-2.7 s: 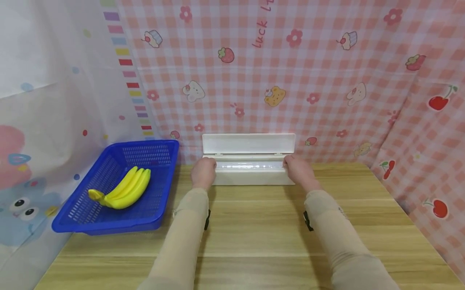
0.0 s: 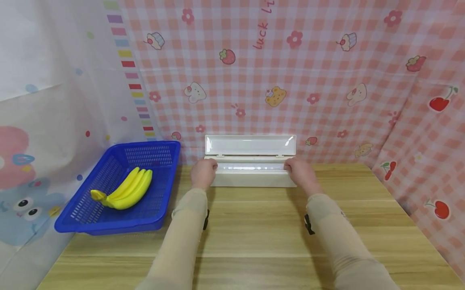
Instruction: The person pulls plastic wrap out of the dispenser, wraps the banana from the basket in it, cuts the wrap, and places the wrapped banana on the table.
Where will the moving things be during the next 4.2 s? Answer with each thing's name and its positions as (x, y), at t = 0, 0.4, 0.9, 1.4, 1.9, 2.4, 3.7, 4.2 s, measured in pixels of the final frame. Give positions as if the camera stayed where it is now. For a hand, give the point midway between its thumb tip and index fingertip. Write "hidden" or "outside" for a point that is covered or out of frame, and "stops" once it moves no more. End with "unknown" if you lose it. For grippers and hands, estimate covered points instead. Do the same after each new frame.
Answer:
clear plastic wrap: (251, 166) (251, 165) (251, 165) (251, 163) (252, 162) (251, 160) (252, 156) (252, 156)
left hand: (216, 165) (216, 164) (215, 164) (214, 161) (213, 158) (212, 156) (209, 151) (208, 149)
right hand: (282, 168) (282, 166) (283, 165) (285, 163) (285, 158) (286, 155) (289, 150) (289, 148)

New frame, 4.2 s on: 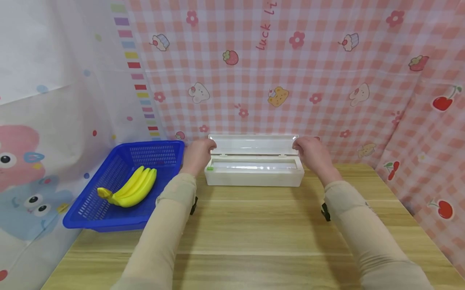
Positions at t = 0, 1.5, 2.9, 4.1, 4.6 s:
clear plastic wrap: (254, 155) (255, 153) (255, 149) stops
left hand: (212, 148) (211, 142) (209, 135) (211, 132) (209, 129)
right hand: (291, 147) (295, 142) (298, 134) (301, 132) (302, 130)

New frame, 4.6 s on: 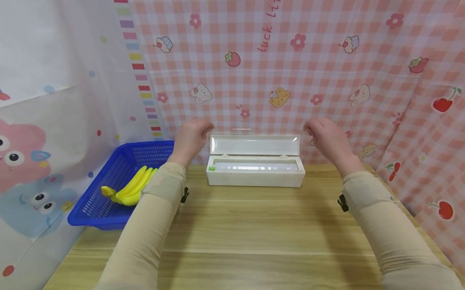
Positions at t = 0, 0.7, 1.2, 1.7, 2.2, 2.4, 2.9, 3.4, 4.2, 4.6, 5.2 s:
clear plastic wrap: (257, 146) (257, 145) (257, 143) (257, 141) (257, 141) (257, 140) (257, 138) (258, 135) (258, 134) (258, 132) (258, 129)
left hand: (211, 129) (210, 127) (210, 125) (209, 122) (206, 118) (206, 117) (206, 113) (204, 109) (205, 102) (202, 99) (201, 94)
right hand: (303, 131) (304, 128) (304, 124) (305, 121) (306, 118) (306, 117) (308, 113) (309, 107) (313, 102) (314, 99) (316, 94)

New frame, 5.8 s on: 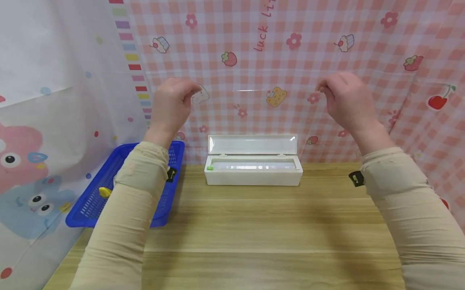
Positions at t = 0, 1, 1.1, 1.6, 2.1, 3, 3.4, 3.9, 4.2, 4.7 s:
clear plastic wrap: (256, 126) (256, 126) (256, 125) (257, 123) (258, 122) (258, 121) (259, 124) (260, 127) (260, 131) (260, 139)
left hand: (198, 90) (196, 86) (195, 86) (194, 83) (195, 80) (193, 79) (191, 83) (189, 90) (186, 99) (185, 117)
right hand: (315, 89) (319, 84) (320, 84) (323, 81) (327, 78) (333, 75) (336, 77) (336, 84) (338, 92) (338, 110)

